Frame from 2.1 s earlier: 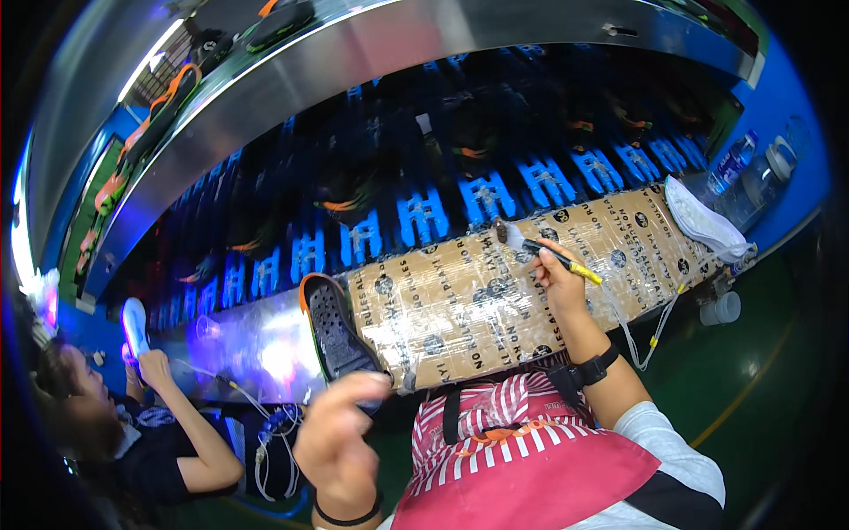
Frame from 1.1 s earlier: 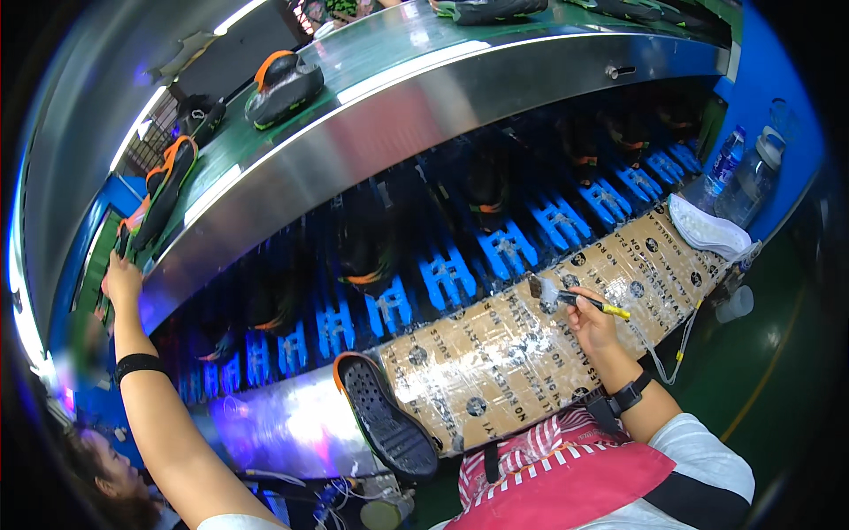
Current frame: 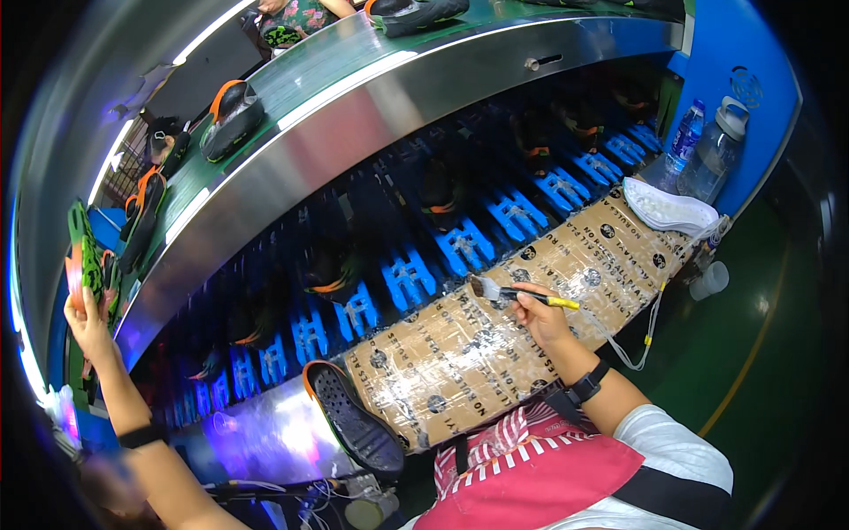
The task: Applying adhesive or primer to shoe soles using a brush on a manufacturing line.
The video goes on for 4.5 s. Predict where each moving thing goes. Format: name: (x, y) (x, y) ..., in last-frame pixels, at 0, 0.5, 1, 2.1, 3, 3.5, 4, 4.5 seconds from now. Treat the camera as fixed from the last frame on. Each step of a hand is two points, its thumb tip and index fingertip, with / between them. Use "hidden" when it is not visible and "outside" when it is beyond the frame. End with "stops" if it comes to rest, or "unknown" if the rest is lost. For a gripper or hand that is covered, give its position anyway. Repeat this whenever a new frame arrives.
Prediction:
glue brush with black and yellow handle: (523, 295) (524, 296) (537, 308) (542, 289) (541, 302) (479, 413) (442, 459) (445, 442)
black shoe sole with orange and green trim: (84, 262) (337, 423) (440, 389) (446, 421) (425, 414) (398, 397) (391, 398) (383, 400)
left hand: (87, 290)/(82, 286) outside/(324, 527) (430, 479)/(425, 467) (478, 504)/(465, 497) (413, 452)/(457, 431) (410, 431)/(434, 405) unknown
right hand: (521, 295)/(513, 286) (519, 293)/(511, 286) (536, 307)/(528, 296) (546, 285)/(536, 276) (545, 298)/(534, 289) (462, 423)/(454, 405) (430, 454)/(419, 443) (438, 448)/(428, 437)

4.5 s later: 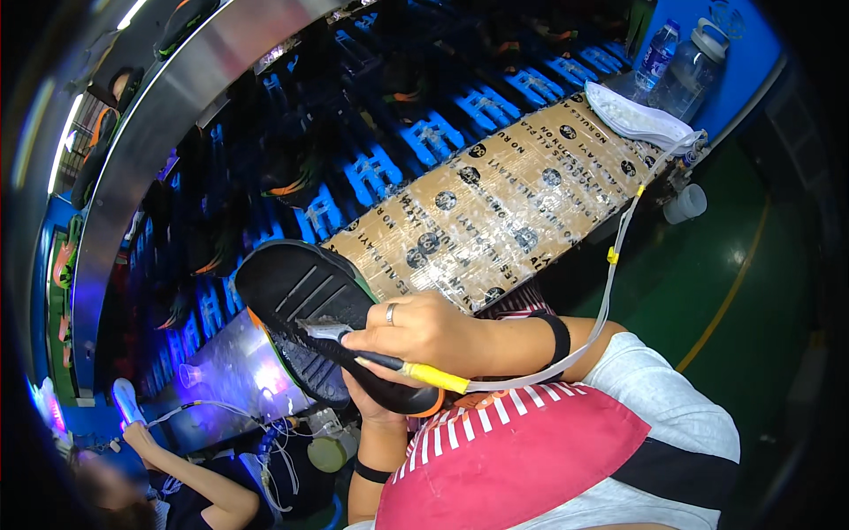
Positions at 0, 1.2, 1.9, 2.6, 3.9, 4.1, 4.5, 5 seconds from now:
glue brush with black and yellow handle: (379, 356) (418, 393) (419, 378) (431, 388) (439, 289) (440, 281) (437, 280) (369, 297)
black shoe sole with orange and green trim: (332, 323) (253, 329) (288, 290) (379, 289) (315, 334) (341, 343) (374, 334) (374, 334)
left hand: (338, 363)/(370, 331) (263, 370)/(302, 315) (275, 353)/(315, 311) (323, 325)/(352, 320) (319, 347)/(301, 319) (303, 376)/(323, 338) (345, 363)/(395, 335) (349, 372)/(387, 337)
right hand: (372, 364)/(357, 350) (409, 415)/(378, 404) (414, 405)/(387, 392) (423, 404)/(399, 398) (434, 305)/(419, 287) (433, 295)/(415, 274) (420, 291)/(408, 282) (357, 301)/(356, 279)

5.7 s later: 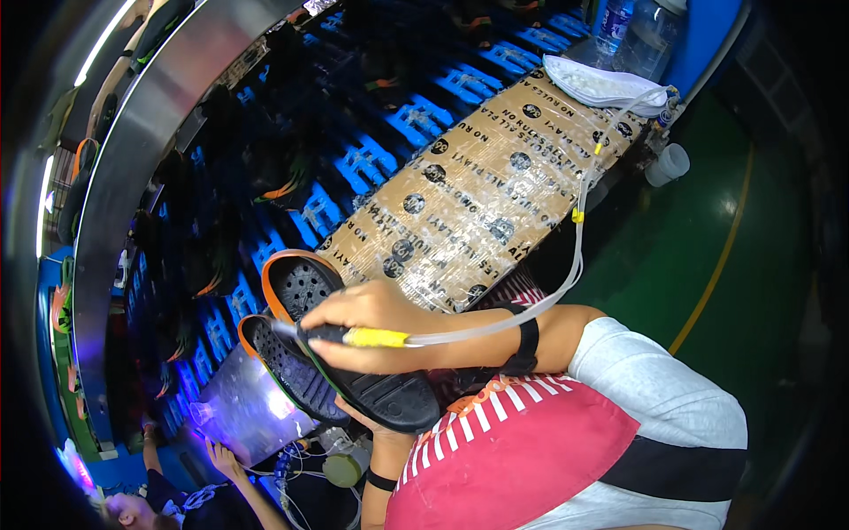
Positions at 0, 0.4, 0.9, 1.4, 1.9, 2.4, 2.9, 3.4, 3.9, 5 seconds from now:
glue brush with black and yellow handle: (334, 334) (338, 376) (349, 377) (371, 408) (381, 397) (411, 410) (413, 404) (425, 409) (407, 339) (407, 274)
black shoe sole with orange and green trim: (345, 344) (326, 339) (297, 335) (269, 349) (242, 359) (235, 351) (303, 328) (336, 350) (348, 353) (307, 359)
left hand: (335, 388)/(359, 344) (328, 387)/(347, 341) (308, 388)/(324, 337) (286, 395)/(298, 333) (266, 423)/(275, 342) (253, 430)/(260, 353) (266, 395)/(291, 342) (295, 368)/(325, 346) (310, 378)/(342, 348) (308, 394)/(317, 355)
right hand: (321, 350)/(310, 328) (333, 392)/(316, 370) (343, 396)/(331, 378) (367, 422)/(343, 408) (377, 416)/(349, 400) (407, 432)/(380, 423) (414, 405)/(389, 417) (432, 405)/(405, 419) (402, 363)/(382, 347) (400, 290)/(387, 270)

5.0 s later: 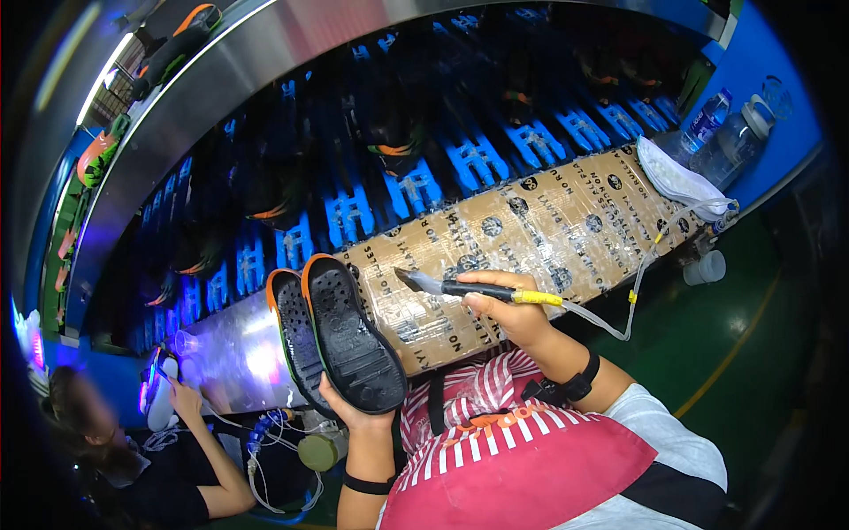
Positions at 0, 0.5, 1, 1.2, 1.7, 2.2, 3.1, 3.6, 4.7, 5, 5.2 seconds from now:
glue brush with black and yellow handle: (478, 289) (500, 248) (506, 246) (507, 247) (508, 245) (511, 238) (565, 233) (568, 208) (468, 334) (402, 357) (418, 402)
black shoe sole with orange and green trim: (350, 335) (319, 321) stops
black shoe sole with orange and green trim: (101, 154) (101, 154) (101, 154) (101, 154) (97, 154) (66, 159) (410, 366) (415, 376) (371, 335) (398, 323) (379, 328)
left hand: (326, 369)/(350, 334) (299, 353)/(317, 324) (337, 409)/(361, 403) (227, 411)/(227, 371) (95, 165)/(66, 170) (62, 225)/(55, 211) (408, 453)/(384, 432) (444, 463)/(420, 455) (351, 353)/(400, 324) (380, 362)/(421, 328) (371, 360)/(412, 327)
right hand: (468, 301)/(459, 278) (498, 250)/(488, 237) (506, 247)/(493, 235) (508, 247)/(497, 235) (510, 243)/(499, 233) (510, 238)/(500, 227) (574, 230)/(563, 218) (580, 207)/(564, 193) (441, 352)/(432, 321) (399, 358)/(392, 333) (407, 411)/(400, 395)

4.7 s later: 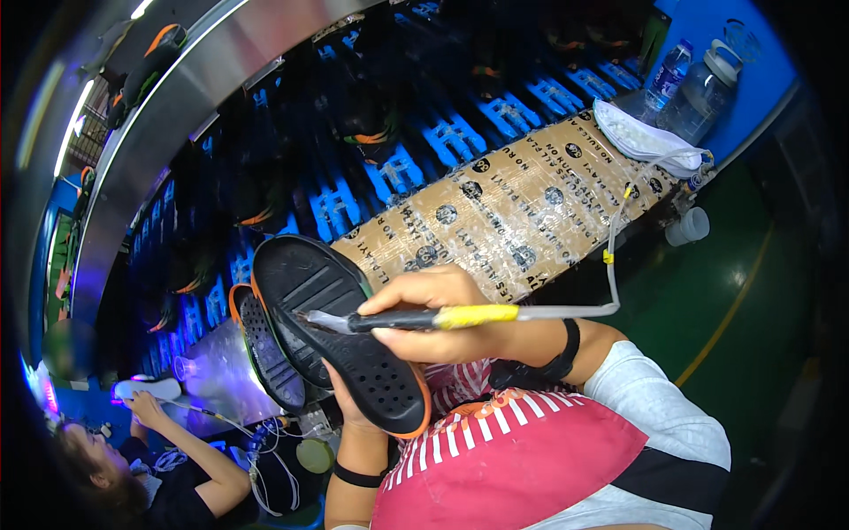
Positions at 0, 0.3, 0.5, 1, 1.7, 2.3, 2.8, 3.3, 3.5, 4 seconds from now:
glue brush with black and yellow handle: (406, 319) (351, 347) (369, 389) (373, 365) (379, 389) (394, 395) (408, 407) (402, 385) (410, 398) (405, 382)
black shoe sole with orange and green trim: (337, 331) (359, 317) (342, 325) (319, 327) (261, 332) (243, 332) (285, 303) (345, 299) (355, 307) (362, 307)
left hand: (322, 351)/(366, 318) (346, 356)/(385, 319) (338, 355)/(377, 320) (303, 380)/(324, 335) (274, 362)/(305, 316) (239, 376)/(294, 318) (269, 358)/(302, 316) (305, 329)/(336, 320) (318, 330)/(345, 321) (324, 328)/(350, 321)
right hand: (382, 338)/(369, 310) (350, 348)/(337, 325) (361, 399)/(350, 382) (366, 374)/(348, 357) (368, 402)/(347, 384) (387, 412)/(359, 399) (403, 422)/(376, 411) (393, 404)/(372, 389) (404, 415)/(381, 405) (400, 401)/(374, 389)

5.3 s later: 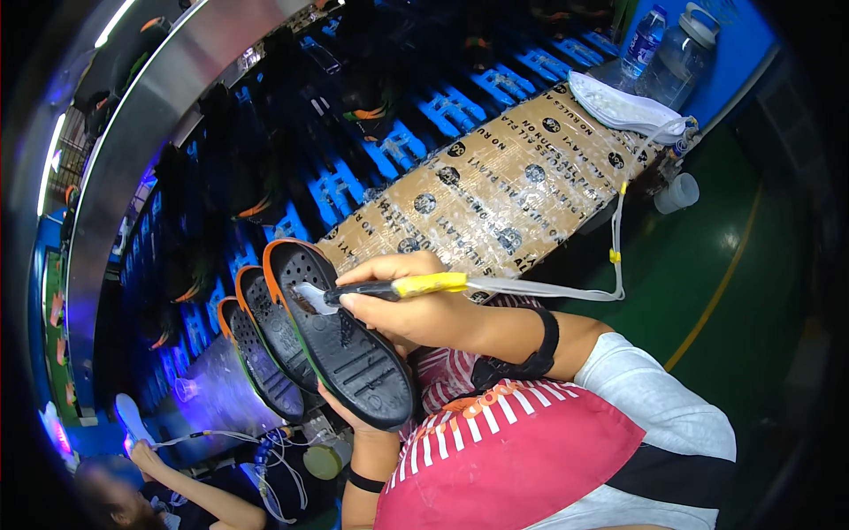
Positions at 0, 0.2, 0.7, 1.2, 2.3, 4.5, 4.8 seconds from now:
glue brush with black and yellow handle: (378, 289) (355, 286) (344, 293) (333, 302) (358, 381) (426, 409) (427, 405)
black shoe sole with orange and green trim: (337, 337) (346, 335) (341, 335) (340, 333) hidden (355, 333) (351, 336)
left hand: (318, 371)/(347, 326) (329, 375)/(369, 334) (323, 383)/(351, 345) (320, 388)/(353, 341) unknown
right hand: (350, 301)/(342, 285) (338, 293)/(335, 269) (325, 300)/(325, 274) (317, 311)/(312, 283) (345, 397)/(326, 375) (429, 402)/(397, 407) (421, 405)/(394, 407)

